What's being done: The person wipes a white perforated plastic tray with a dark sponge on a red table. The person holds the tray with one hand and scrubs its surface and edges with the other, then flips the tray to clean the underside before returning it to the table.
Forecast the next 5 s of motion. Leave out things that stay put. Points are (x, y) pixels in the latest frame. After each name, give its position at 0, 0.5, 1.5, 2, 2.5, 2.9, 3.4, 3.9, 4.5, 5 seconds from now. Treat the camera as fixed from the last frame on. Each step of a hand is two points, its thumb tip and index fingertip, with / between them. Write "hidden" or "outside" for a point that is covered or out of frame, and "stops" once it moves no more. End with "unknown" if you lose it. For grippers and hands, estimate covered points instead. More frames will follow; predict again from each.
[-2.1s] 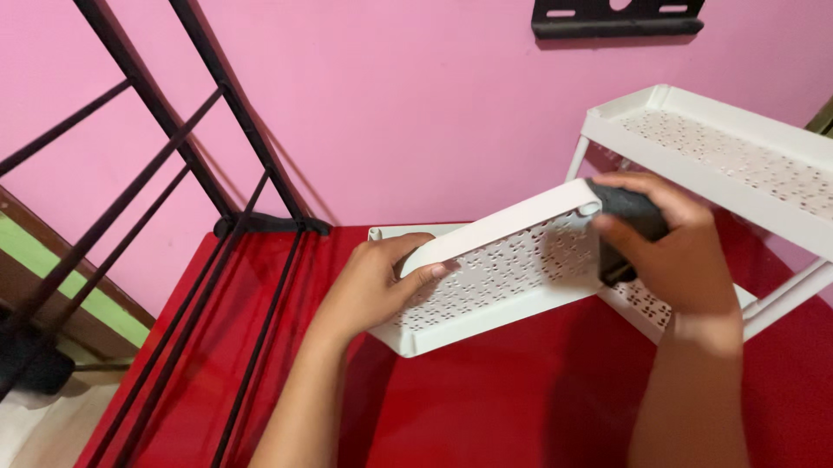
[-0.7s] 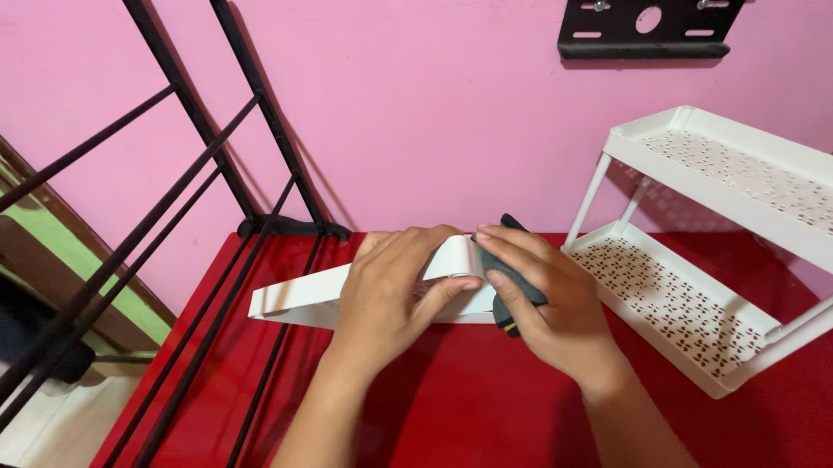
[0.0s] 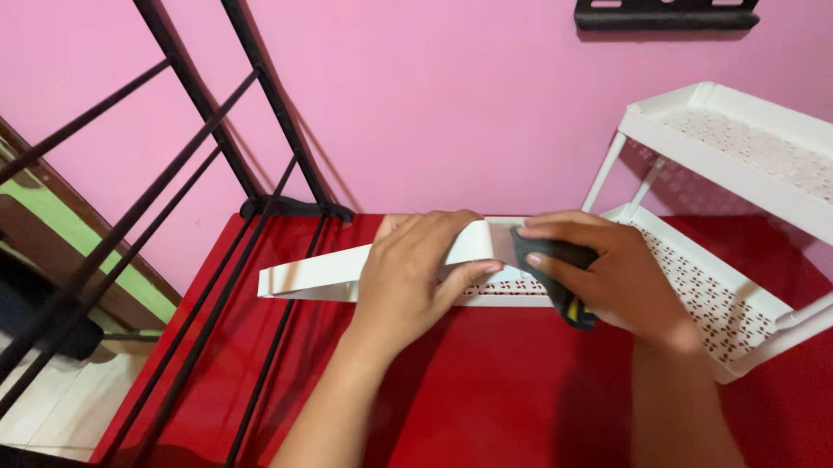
white perforated plastic tray: (397, 266) (406, 267) (441, 256) (506, 273) (555, 265) (531, 271) (544, 281) (528, 292) (519, 304) (509, 304)
dark grey and yellow sponge cloth: (557, 266) (565, 270) (592, 275) (647, 245) (609, 260) (540, 271) (483, 287) (514, 285) (535, 285) (502, 291)
left hand: (501, 265)/(474, 222) (498, 265)/(469, 221) (340, 203)/(339, 172) (394, 191)/(412, 170) (509, 274)/(499, 184) (481, 280)/(480, 237) (455, 320)/(446, 281) (439, 322)/(436, 285) (448, 316)/(450, 281) (463, 321)/(466, 271)
right hand: (528, 265)/(523, 235) (525, 271)/(528, 249) (566, 260)/(581, 240) (587, 258)/(644, 194) (558, 270)/(573, 229) (518, 290)/(498, 244) (468, 307)/(471, 271) (504, 292)/(491, 270) (520, 287)/(501, 270) (492, 302)/(479, 281)

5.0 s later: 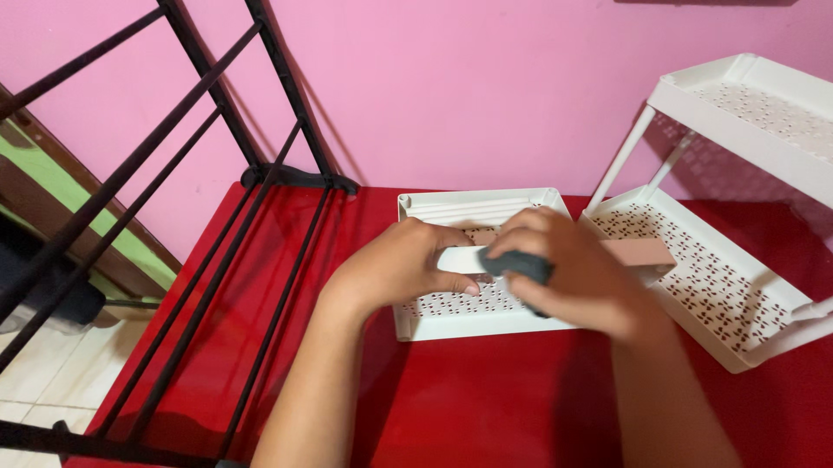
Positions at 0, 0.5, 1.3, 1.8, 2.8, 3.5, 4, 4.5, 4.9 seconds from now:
dark grey and yellow sponge cloth: (518, 269) (510, 272) (532, 267) (574, 261) (546, 268) (533, 269) (603, 261) (612, 271) (667, 267)
left hand: (476, 300)/(481, 246) (486, 297)/(485, 250) (513, 285)/(494, 244) (516, 282)/(489, 250) (511, 285)/(488, 253) stops
right hand: (507, 280)/(493, 258) (495, 286)/(487, 261) (496, 279)/(501, 254) (540, 260)/(548, 254) (517, 272)/(520, 254) (504, 278)/(503, 258) (559, 260)/(567, 249) (575, 275)/(578, 258) (625, 266)/(633, 258)

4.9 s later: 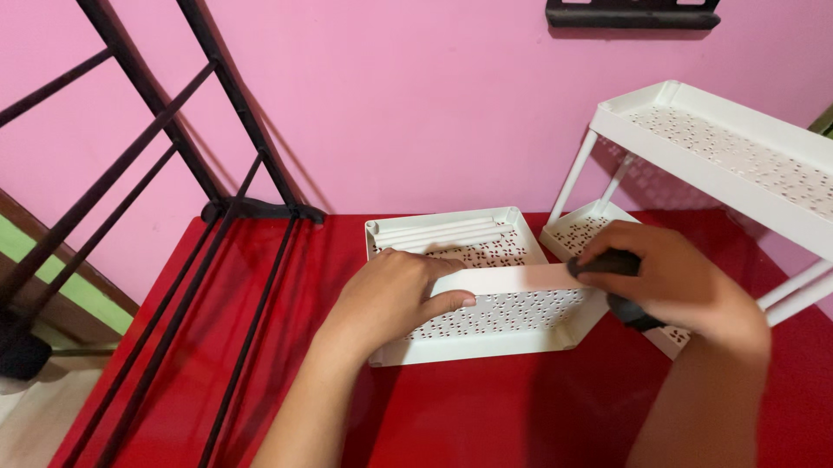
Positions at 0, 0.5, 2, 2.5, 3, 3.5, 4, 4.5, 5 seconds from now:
white perforated plastic tray: (484, 309) (491, 313) (393, 323) (388, 320) (383, 321) (380, 323) (442, 333) (483, 286) (488, 280)
dark grey and yellow sponge cloth: (614, 278) (555, 284) (557, 294) (560, 308) (542, 341) (540, 322) (535, 320) (540, 278) (574, 273)
left hand: (473, 304)/(458, 269) (479, 302)/(464, 269) (486, 307)/(465, 275) (480, 304)/(462, 269) (478, 300)/(462, 262) (463, 315)/(454, 282) (489, 331)/(507, 321) (453, 295)/(501, 256) (420, 218)/(379, 162)
right hand: (578, 280)/(585, 272) (519, 291)/(522, 280) (518, 281)/(535, 274) (520, 311)/(527, 289) (501, 342)/(486, 314) (504, 291)/(482, 282) (475, 312)/(458, 312) (510, 229)/(497, 218) (532, 239)/(537, 190)

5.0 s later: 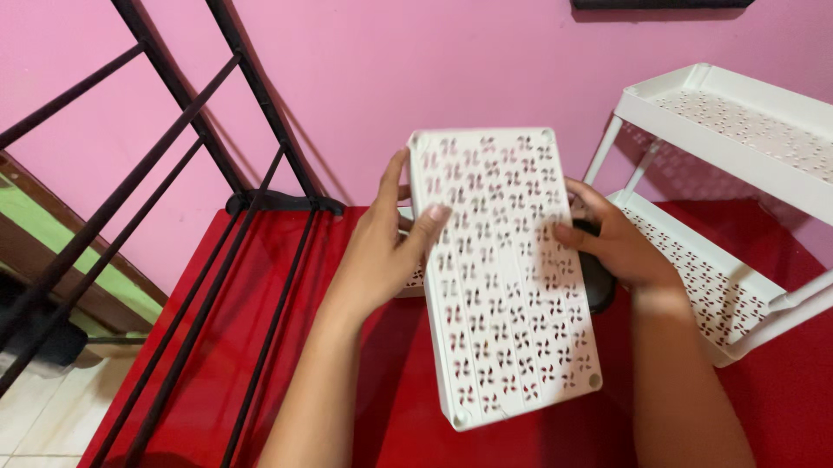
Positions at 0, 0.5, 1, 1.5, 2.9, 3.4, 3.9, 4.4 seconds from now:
white perforated plastic tray: (505, 273) (501, 296) (504, 327) (500, 350) (493, 355) (492, 356) (494, 356) (497, 352)
dark grey and yellow sponge cloth: (594, 268) (597, 290) (591, 245) (503, 262) (469, 261) (463, 281) (457, 270) (446, 270)
left hand: (438, 209)/(398, 154) (454, 242)/(414, 174) (452, 271)/(416, 220) (452, 291)/(428, 246) (445, 316)/(425, 267) (445, 313)/(418, 265) stops
right hand: (551, 232)/(557, 184) (544, 275)/(551, 208) (560, 232)/(572, 187) (467, 266)/(493, 256) (468, 275)/(475, 238) (468, 295)/(467, 277) (445, 281)/(453, 271) (454, 284)/(438, 264)

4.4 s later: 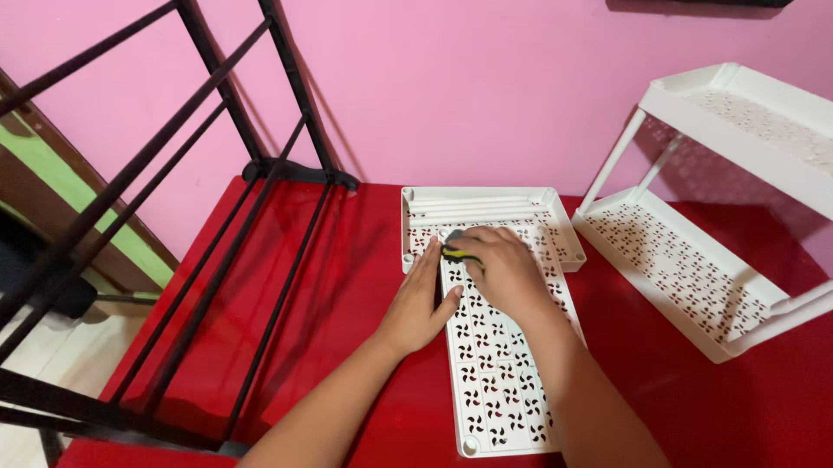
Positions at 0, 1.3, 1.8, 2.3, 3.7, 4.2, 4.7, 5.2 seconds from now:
dark grey and yellow sponge cloth: (462, 250) (469, 267) (465, 272) (468, 268) (468, 271) (469, 278) (469, 307) (472, 326)
left hand: (459, 290)/(434, 242) (457, 291)/(435, 243) (456, 292)/(435, 242) (456, 290)/(437, 243) (442, 277)/(445, 245) (442, 278)/(449, 249) (449, 278)/(450, 248) (452, 298)/(452, 262)
right hand: (469, 264)/(455, 243) (463, 279)/(467, 267) (463, 287)/(461, 274) (462, 277)/(462, 267) (469, 277)/(465, 269) (467, 289)/(465, 283) (470, 315)/(461, 299) (481, 355)/(463, 328)

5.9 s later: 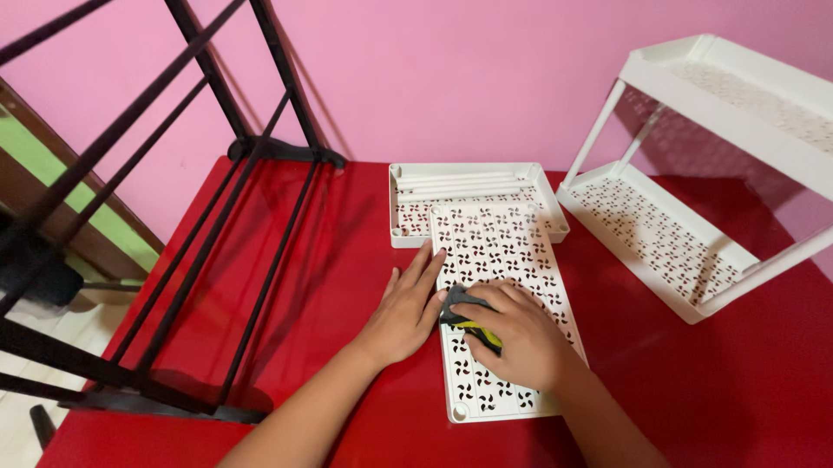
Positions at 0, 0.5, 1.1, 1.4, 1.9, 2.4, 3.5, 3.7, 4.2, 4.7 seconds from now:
dark grey and yellow sponge cloth: (469, 316) (464, 322) (466, 340) (470, 338) (471, 339) (472, 327) (460, 312) (461, 316) (462, 321) (466, 313)
left hand: (443, 293)/(440, 251) (442, 298)/(436, 253) (445, 298)/(437, 249) (446, 298)/(437, 250) (445, 298)/(436, 249) (445, 297)/(434, 248) (462, 299)/(442, 270) (465, 304)/(447, 276) (459, 307)/(443, 295) (449, 299)/(431, 288)
right hand: (470, 341)/(457, 311) (472, 345)/(454, 318) (476, 364)/(460, 342) (477, 361)/(462, 339) (480, 364)/(464, 340) (482, 354)/(465, 310) (460, 318)/(465, 282) (468, 308)/(476, 290) (508, 285)/(509, 260) (490, 296)/(494, 279)

